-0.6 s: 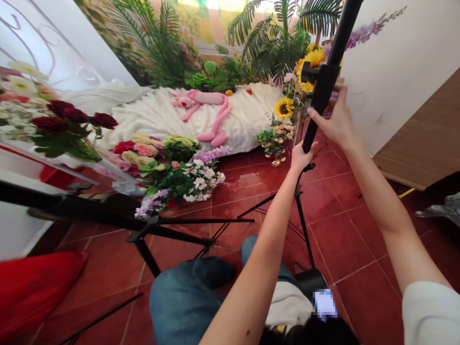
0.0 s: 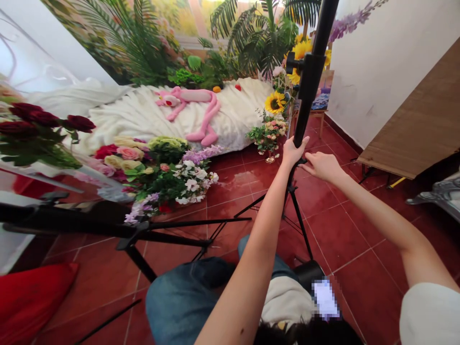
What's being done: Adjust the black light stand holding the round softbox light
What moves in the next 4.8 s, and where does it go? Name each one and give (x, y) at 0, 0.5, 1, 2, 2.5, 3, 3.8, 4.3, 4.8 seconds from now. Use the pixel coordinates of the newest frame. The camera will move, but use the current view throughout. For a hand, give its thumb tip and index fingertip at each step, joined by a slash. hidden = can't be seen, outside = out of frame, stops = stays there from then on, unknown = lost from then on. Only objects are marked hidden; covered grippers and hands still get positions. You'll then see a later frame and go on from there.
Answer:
black light stand with softbox light: (300, 129) (298, 130) (299, 133) (300, 131) (300, 131) (299, 129) (272, 182) stops
left hand: (311, 137)/(302, 146) (310, 137)/(303, 146) (311, 138)/(302, 147) (311, 140)/(302, 147) (312, 141)/(302, 146) (310, 138)/(301, 143) (285, 160)/(282, 163) (124, 196)/(128, 202) outside
right hand: (300, 165)/(306, 162) (289, 170)/(292, 183) (299, 159)/(301, 170) (300, 164)/(306, 164) (303, 159)/(303, 160) (293, 157)/(298, 152) (294, 159)/(296, 161) (300, 158)/(297, 160) (300, 159)/(300, 159)

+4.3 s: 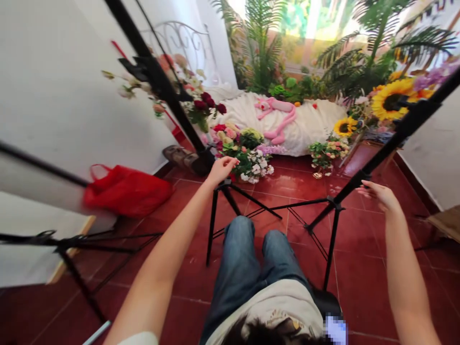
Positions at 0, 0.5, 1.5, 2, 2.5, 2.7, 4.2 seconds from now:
black light stand with round reflector lamp: (195, 142) (186, 127) (193, 130) (198, 130) stops
left hand: (240, 159)/(238, 164) (203, 124)/(195, 130) (197, 128)/(202, 134) stops
right hand: (364, 184)/(361, 184) (363, 185)/(363, 185) (229, 156)/(228, 156) (212, 142)/(210, 142) unknown

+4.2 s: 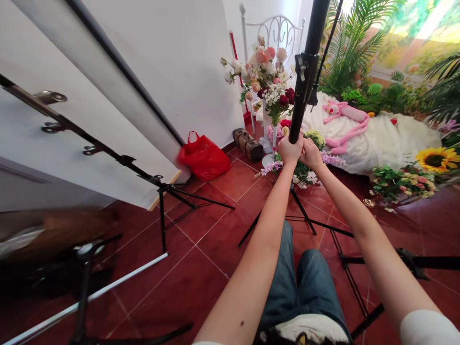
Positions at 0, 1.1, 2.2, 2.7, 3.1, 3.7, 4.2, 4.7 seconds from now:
black light stand with round reflector lamp: (294, 133) (295, 133) (295, 134) (295, 135) (292, 142) stops
left hand: (301, 133)/(299, 137) (301, 133)/(299, 138) (301, 133)/(300, 139) (303, 135)/(300, 138) (305, 146)/(293, 140) (299, 142)/(295, 142) stops
right hand: (300, 152)/(295, 146) (297, 147)/(294, 142) (311, 158)/(310, 149) unknown

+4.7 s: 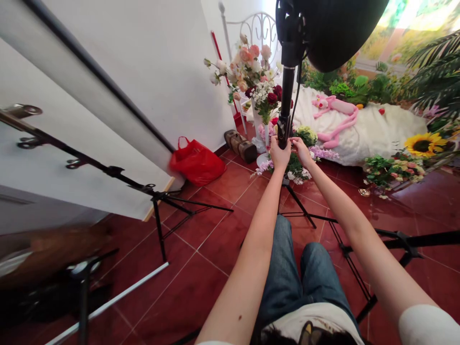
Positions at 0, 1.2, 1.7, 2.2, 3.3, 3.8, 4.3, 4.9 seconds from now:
black light stand with round reflector lamp: (282, 137) (283, 138) (282, 138) (283, 139) (307, 154) stops
left hand: (289, 137)/(283, 138) (291, 136)/(284, 135) (291, 136)/(285, 135) (292, 135)/(284, 131) (390, 196)/(373, 193) outside outside outside

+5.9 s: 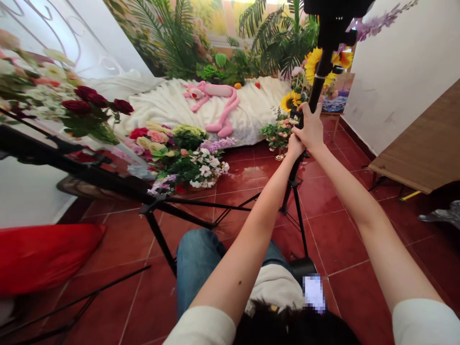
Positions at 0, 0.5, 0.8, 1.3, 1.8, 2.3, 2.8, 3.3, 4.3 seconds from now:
black light stand with softbox light: (302, 134) (303, 132) (302, 131) (302, 128) (302, 129) (302, 129) (303, 130) (303, 131) (251, 178)
right hand: (293, 125)/(299, 113) (304, 148)/(310, 131) (305, 157)/(309, 162) (306, 148)/(305, 164) (313, 149)/(305, 163) (302, 158)/(310, 160) (300, 154)/(306, 159) (298, 149)/(300, 168) (305, 153)/(303, 164)

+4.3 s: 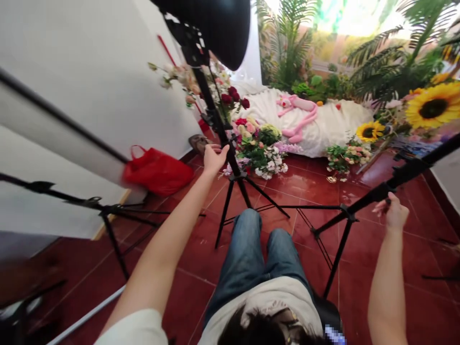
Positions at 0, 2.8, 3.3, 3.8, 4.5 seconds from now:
black light stand with round reflector lamp: (221, 134) (218, 133) (216, 127) stops

